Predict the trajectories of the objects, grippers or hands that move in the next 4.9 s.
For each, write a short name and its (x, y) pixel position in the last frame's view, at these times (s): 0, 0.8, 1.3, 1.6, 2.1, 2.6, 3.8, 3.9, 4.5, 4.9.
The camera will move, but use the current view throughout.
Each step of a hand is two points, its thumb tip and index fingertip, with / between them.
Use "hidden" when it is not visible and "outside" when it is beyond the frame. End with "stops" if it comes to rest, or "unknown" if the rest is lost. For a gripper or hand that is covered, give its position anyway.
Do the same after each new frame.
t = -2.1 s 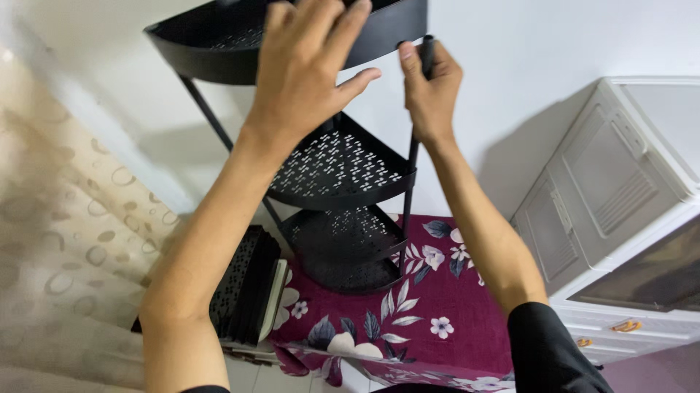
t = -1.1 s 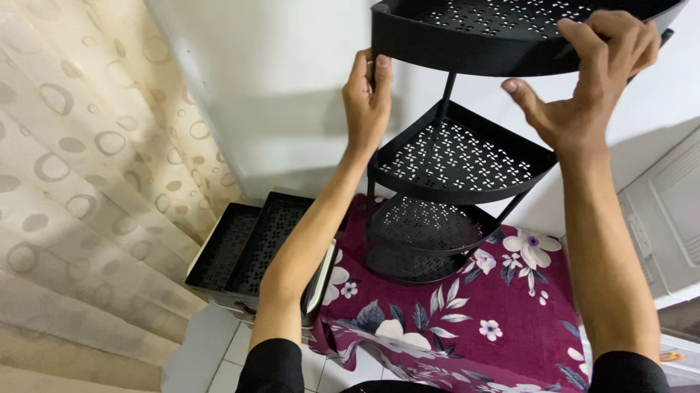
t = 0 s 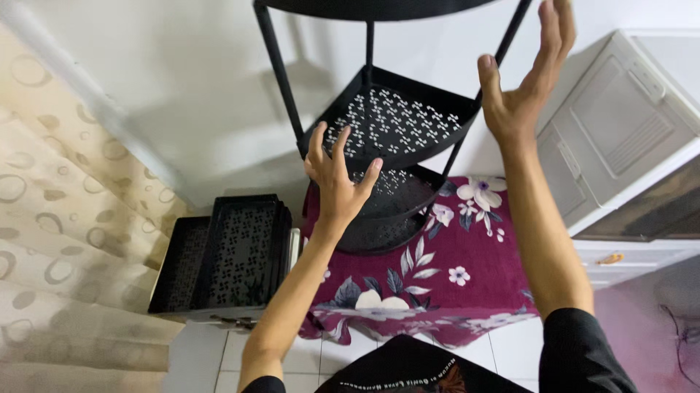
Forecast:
black tiered corner rack: (383, 147) (399, 140) (374, 134) (375, 132) (368, 145) (368, 136) (365, 153) stops
black rectangular perforated tray: (241, 251) (241, 251) (241, 251) (241, 251) (241, 251) (241, 251) (241, 251) (241, 251) (248, 233) (247, 232)
black plastic rod: (505, 44) (505, 44) (440, 77) (427, 81) (387, 106) (309, 93) (360, 116) stops
black plastic rod: (279, 71) (279, 71) (304, 52) (309, 55) hidden hidden hidden hidden hidden hidden
left hand: (380, 163)/(346, 129) (402, 133)/(351, 104) (460, 156)/(399, 117) (423, 152)/(406, 138) (414, 162)/(380, 161) (354, 149)/(325, 120) (273, 232)/(260, 229) (281, 242)/(266, 238) (286, 270)/(282, 270) (289, 270)/(286, 271)
right hand: (484, 64)/(541, 18) (457, 115)/(472, 102) (443, 155)/(431, 142) (438, 115)/(430, 105) (417, 80)/(413, 72) (419, 85)/(423, 80) (354, 223)/(352, 215) (352, 224)/(349, 216) (321, 253)/(328, 251) (315, 262)/(318, 247)

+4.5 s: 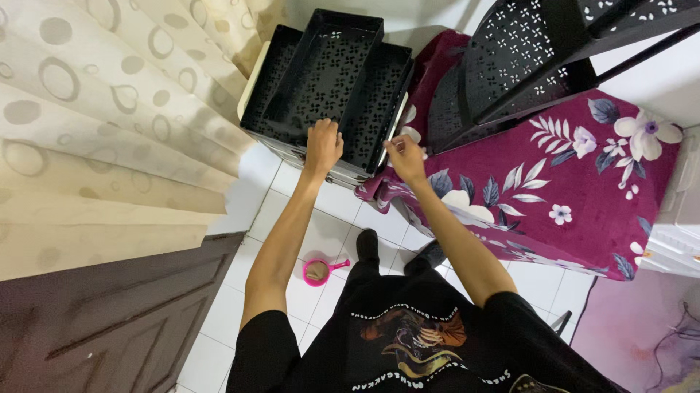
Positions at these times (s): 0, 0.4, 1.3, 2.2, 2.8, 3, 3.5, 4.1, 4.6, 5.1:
black rectangular perforated tray: (328, 74) (329, 74) (363, 87) (356, 93) (355, 92) (353, 94) (350, 92) (346, 95) (347, 92) (351, 90)
left hand: (340, 135)/(336, 133) (345, 139)/(342, 138) (370, 157)/(366, 156) (308, 123)/(300, 125) (312, 118)/(308, 120) (317, 118)/(305, 116) (313, 117)/(305, 105) (309, 118)/(306, 110) (307, 101)/(309, 94) (312, 105)/(305, 97)
right hand: (385, 142)/(392, 143) (372, 145)/(383, 132) (382, 144)/(385, 134) (366, 138)/(384, 127) (377, 144)/(383, 128) (378, 150)/(381, 133) (375, 148)/(378, 135) (368, 143)/(373, 133) (369, 135)/(372, 134) (367, 133)/(387, 126)

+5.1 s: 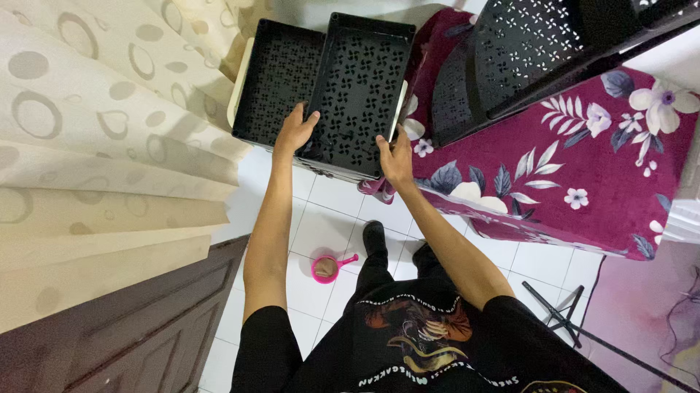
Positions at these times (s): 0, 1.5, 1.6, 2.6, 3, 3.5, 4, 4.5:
black tiered corner rack: (536, 52) (603, 22) (613, 22) (687, 24) (669, 38) (648, 53) (608, 52) (608, 52)
black rectangular perforated tray: (359, 94) (382, 84) stops
black plastic rod: hidden outside outside outside outside outside (559, 58) (431, 107)
left hand: (316, 113)/(306, 103) outside outside outside outside outside (529, 106)/(513, 99) (424, 145)/(415, 142)
right hand: (380, 138)/(399, 127) outside outside outside outside outside (591, 120)/(598, 113) (444, 169)/(447, 155)

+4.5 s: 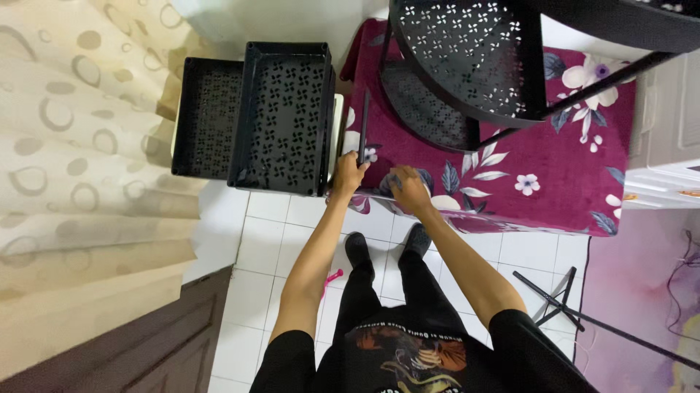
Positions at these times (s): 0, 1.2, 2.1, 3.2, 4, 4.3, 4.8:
black tiered corner rack: (476, 66) (476, 66) (565, 19) (582, 29) (582, 37) (573, 33) (590, 23)
black plastic rod: (364, 126) (380, 181) (380, 181) (380, 181) (380, 181) (380, 181) hidden
left hand: (369, 164)/(359, 162) outside outside outside outside outside outside
right hand: (392, 184)/(392, 170) (626, 127)/(672, 125) outside outside outside outside outside

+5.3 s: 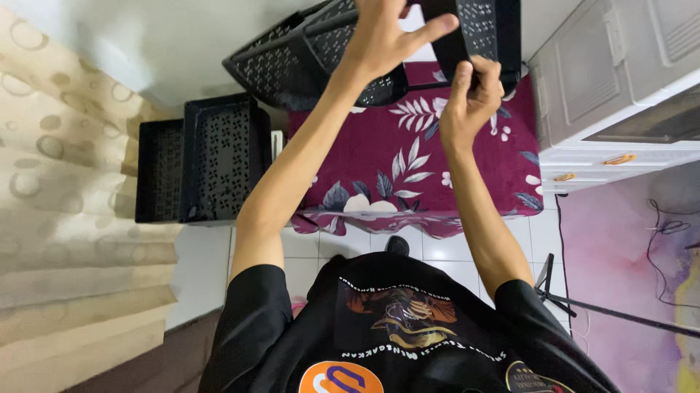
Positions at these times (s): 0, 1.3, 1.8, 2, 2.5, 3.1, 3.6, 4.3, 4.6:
black tiered corner rack: (366, 49) (384, 88) (396, 87) (396, 87) (396, 87) (396, 87) (396, 87) (396, 87) (390, 81)
black plastic rod: hidden hidden (301, 163) (302, 166) (277, 143) (241, 155) stops
black plastic rod: hidden (578, 113) hidden hidden hidden hidden hidden (617, 118) (613, 123)
left hand: (452, 24)/(416, 14) (386, 98)/(381, 72) (307, 191)/(299, 187) (311, 197)/(302, 191) (288, 194)/(282, 193) (257, 192)/(246, 193) (272, 154)/(263, 151) (494, 110)/(491, 98) (524, 123)/(519, 74)
right hand: (466, 63)/(464, 68) (466, 146)/(499, 138) (332, 183)/(330, 175) (316, 193)/(315, 186) (280, 172)/(284, 170) (260, 181)/(268, 166) (330, 152)/(334, 147) (538, 129)/(545, 123) (552, 109)/(562, 102)

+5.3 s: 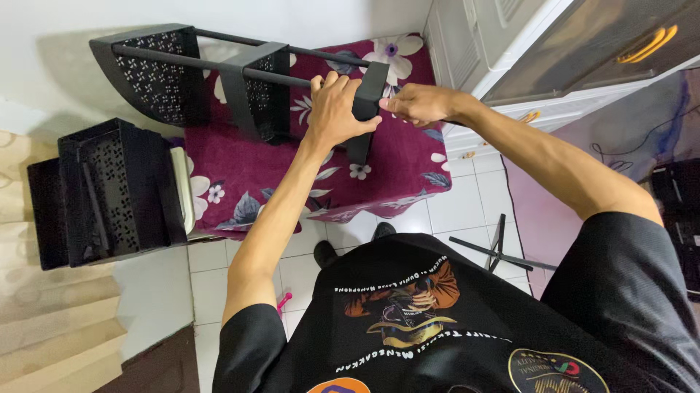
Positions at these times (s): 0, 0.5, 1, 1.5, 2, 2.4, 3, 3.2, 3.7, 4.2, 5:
black tiered corner rack: (257, 90) (250, 81) (262, 104) (265, 123) (267, 131) (264, 130) (264, 127) (264, 126) (266, 125) stops
black plastic rod: (432, 110) (448, 121) (422, 158) (420, 183) (414, 186) (413, 183) (412, 186) (419, 197) (413, 187) (419, 195) (421, 195)
left hand: (377, 121)/(358, 85) (370, 126)/(358, 88) (367, 154)/(366, 122) (371, 171)/(355, 136) (362, 168)/(344, 136) (357, 164)/(348, 145) (357, 166)/(348, 147) (357, 166)/(348, 148) (357, 165)/(348, 146) (358, 165)/(350, 146) (362, 168)/(353, 149)
right hand: (384, 103)/(412, 118) (376, 122)/(401, 119) (376, 144)/(405, 160) (380, 157)/(390, 174) (377, 159)/(387, 167) (373, 156)/(387, 164) (374, 162)/(387, 170) (373, 153)/(389, 171) (375, 160)/(388, 169) (380, 152)/(395, 173) (380, 159)/(392, 177)

